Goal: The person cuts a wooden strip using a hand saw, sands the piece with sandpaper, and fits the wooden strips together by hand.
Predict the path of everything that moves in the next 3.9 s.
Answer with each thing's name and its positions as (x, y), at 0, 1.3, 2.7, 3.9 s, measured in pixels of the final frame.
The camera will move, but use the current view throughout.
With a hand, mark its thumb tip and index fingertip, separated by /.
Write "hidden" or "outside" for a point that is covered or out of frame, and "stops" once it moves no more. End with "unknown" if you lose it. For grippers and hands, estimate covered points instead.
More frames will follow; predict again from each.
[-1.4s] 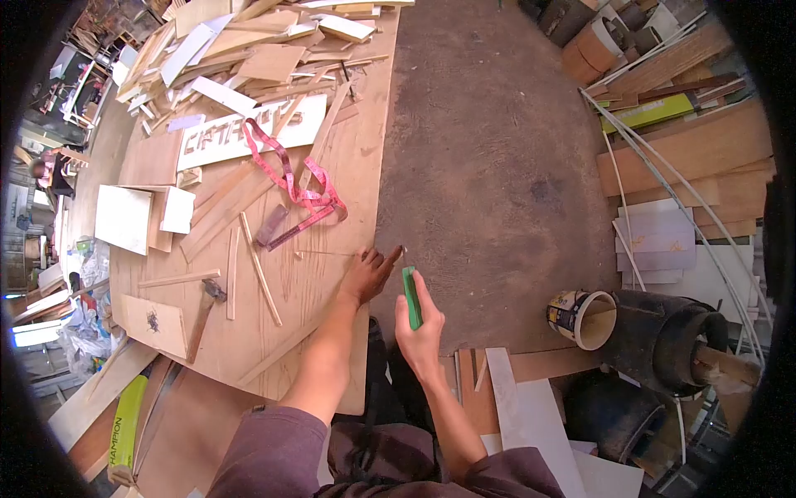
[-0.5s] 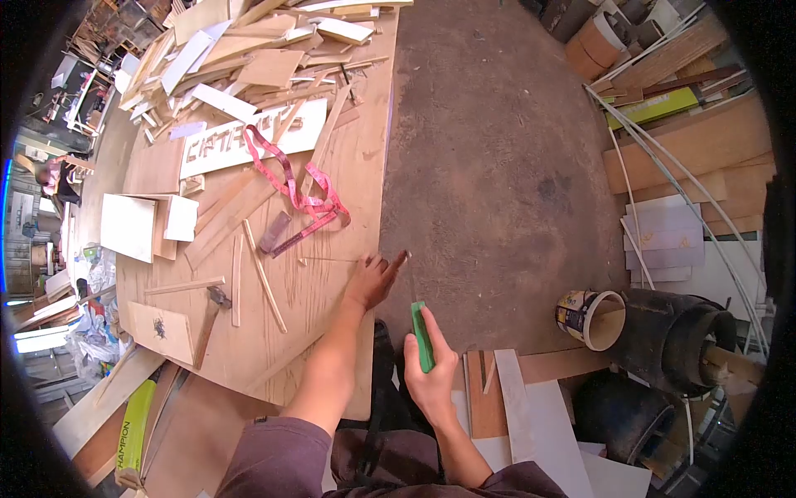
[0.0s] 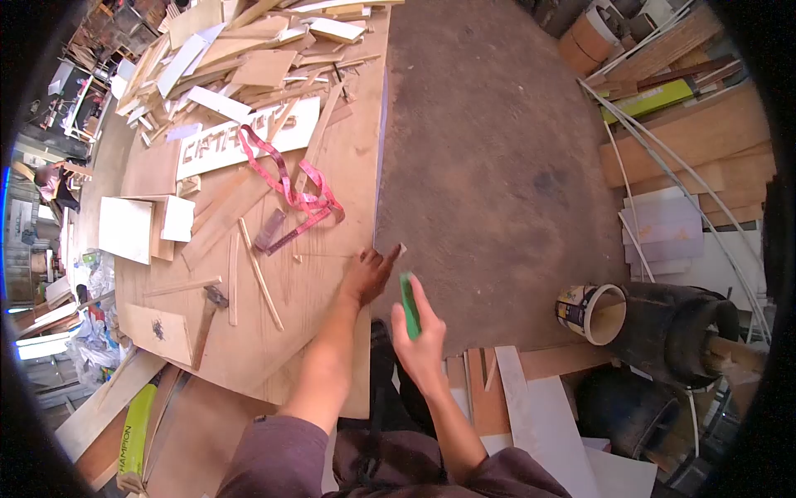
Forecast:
hand saw with green handle: (405, 279) (405, 284) (404, 276) (420, 301)
right hand: (400, 309)/(412, 283) (400, 316)/(415, 287) (401, 307)/(413, 282) (417, 331)/(431, 298)

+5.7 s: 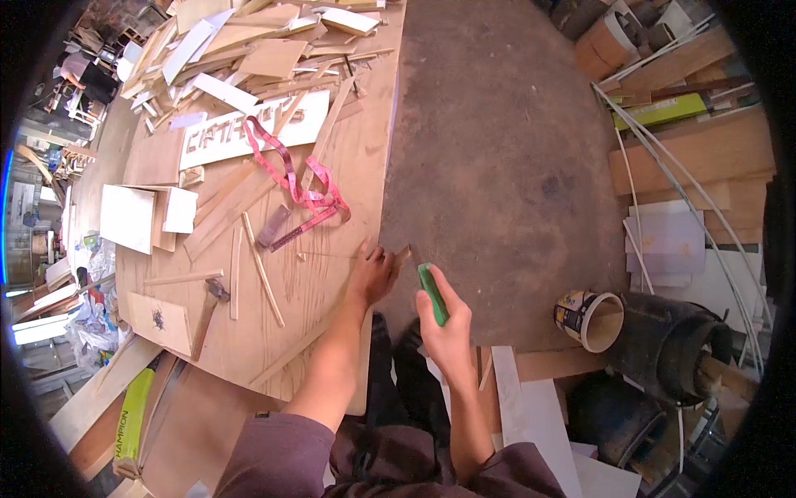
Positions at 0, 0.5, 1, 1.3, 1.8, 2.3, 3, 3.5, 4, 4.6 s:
hand saw with green handle: (423, 268) (419, 280) (418, 277) (455, 298) (449, 304) (437, 321) (451, 313) (435, 296) (438, 303) (444, 327)
long thin wooden strip: (306, 341) (313, 342) (308, 357) (312, 352) (275, 402) (327, 347) (306, 277) (318, 265) stops
left hand: (397, 269)/(391, 259) (398, 263)/(393, 254) (399, 264)/(392, 258) (398, 265)/(390, 259) (398, 275)/(393, 265) (392, 295)/(399, 282) (396, 306)/(412, 301) (393, 305)/(409, 301) (397, 312)/(408, 305) (414, 303)/(410, 296)
right hand: (422, 294)/(431, 271) (414, 306)/(423, 283) (414, 304)/(427, 278) (446, 339)/(462, 306) (443, 331)/(459, 308) (434, 352)/(447, 329) (437, 323)/(446, 316) (425, 312)/(429, 309) (430, 316)/(431, 311) (436, 354)/(444, 340)

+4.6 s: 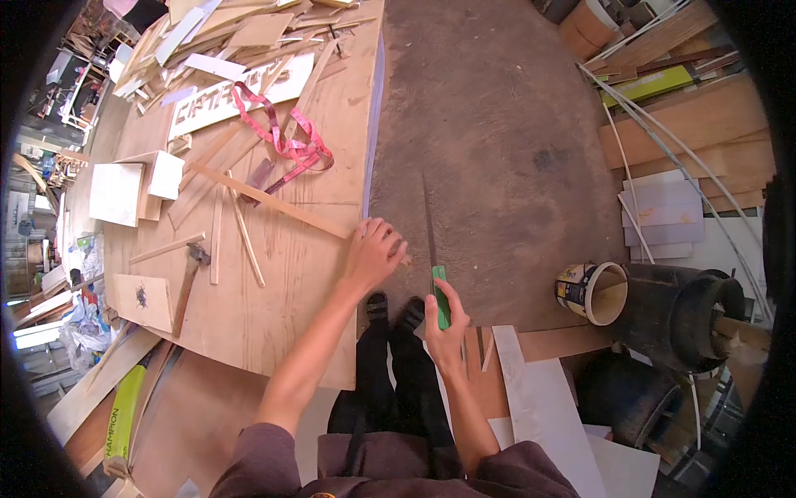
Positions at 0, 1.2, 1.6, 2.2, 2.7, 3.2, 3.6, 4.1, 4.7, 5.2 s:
hand saw with green handle: (437, 264) (435, 262) (416, 262) (405, 276) (397, 284) (393, 285) (396, 287) (401, 303) (399, 290) (402, 313)
long thin wooden strip: (294, 212) (297, 233) (282, 217) (285, 216) (286, 218) (285, 211) stops
left hand: (402, 247)/(397, 240) (415, 285)/(397, 281) (384, 245)/(375, 246) (387, 262)/(377, 247) (386, 267)/(381, 252) (381, 262)/(375, 253) (384, 263)/(375, 254) (385, 266)/(374, 249) stops
right hand: (430, 297)/(438, 281) (429, 301)/(434, 282) (411, 298)/(416, 279) (404, 317)/(407, 298) (397, 330)/(398, 309) (393, 334)/(391, 315) (397, 337)/(394, 319) (400, 352)/(399, 334) (399, 341)/(396, 322) (403, 360)/(401, 342)

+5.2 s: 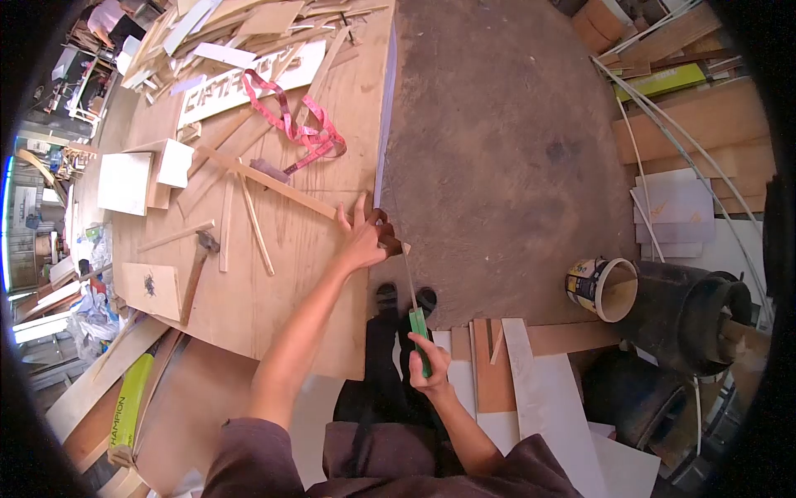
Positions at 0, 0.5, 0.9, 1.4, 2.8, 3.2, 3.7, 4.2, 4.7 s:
hand saw with green handle: (414, 303) (408, 275) (407, 272) (411, 287) (412, 274) (414, 281) (419, 296) (413, 279) (413, 278)
right hand: (413, 351)/(412, 333) (406, 327)/(403, 306) (399, 324)/(399, 303) (409, 335)/(407, 316) (410, 328)/(407, 307) (416, 337)/(411, 317) (422, 351)/(417, 333) (417, 337)/(412, 317) (415, 335)/(410, 314)

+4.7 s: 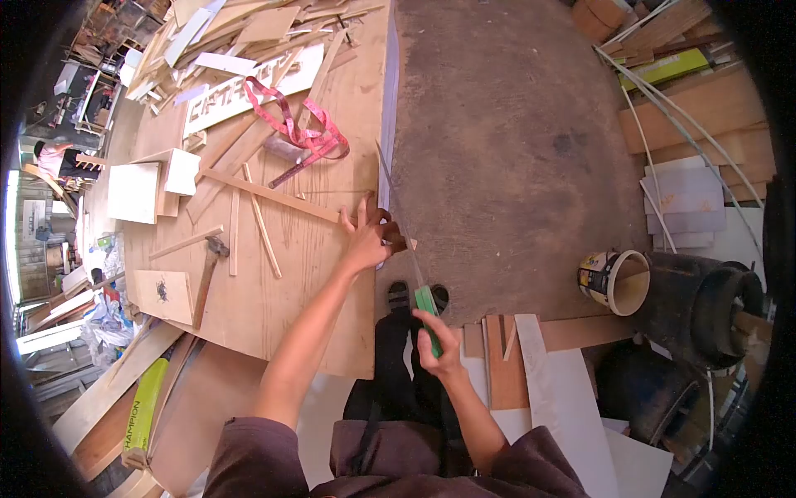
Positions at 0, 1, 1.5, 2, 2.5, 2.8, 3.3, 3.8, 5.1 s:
hand saw with green handle: (418, 276) (415, 267) (421, 271) (423, 289) (424, 286) (422, 281) (427, 295) (424, 272) (424, 266)
right hand: (421, 333)/(415, 313) (417, 328)/(413, 305) (422, 327)/(417, 304) (423, 341)/(419, 320) (423, 341)/(419, 319) (421, 340)/(417, 317) (429, 350)/(423, 331) (424, 328)/(418, 308) (425, 318)/(420, 298)

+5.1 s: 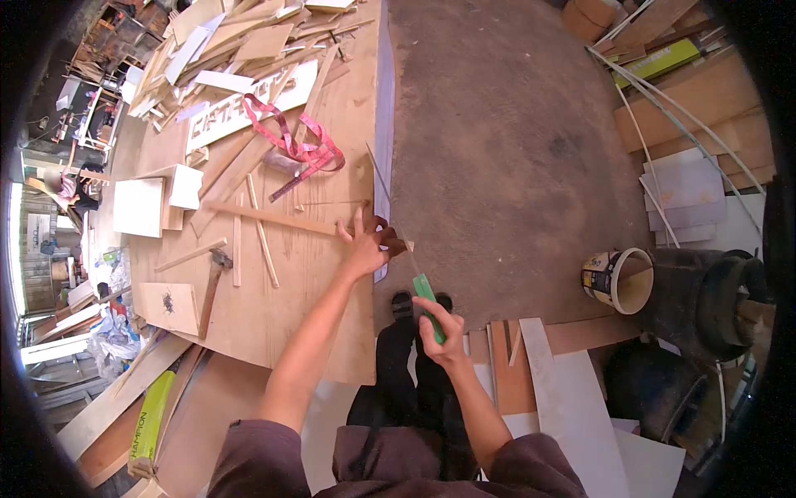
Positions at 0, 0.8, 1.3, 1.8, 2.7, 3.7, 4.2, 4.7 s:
hand saw with green handle: (417, 269) (423, 276) (434, 290) (438, 281) (301, 169) (316, 143) stops
long thin wooden strip: (305, 224) (305, 224) (305, 223) (295, 224) (187, 301) (244, 425) (144, 346) (313, 423)
left hand: (399, 248)/(391, 241) (390, 251)/(392, 242) (403, 250)/(390, 242) (400, 250)/(388, 243) (196, 305)/(188, 284) (196, 278)/(185, 271) (158, 365)/(123, 339) (199, 347)/(187, 323)
right hand: (421, 321)/(416, 301) (429, 325)/(421, 306) (435, 331)/(429, 314) (445, 328)/(441, 312) (286, 235)/(283, 217) (215, 250)/(214, 232) (110, 276)/(120, 277) (106, 232)/(124, 213)

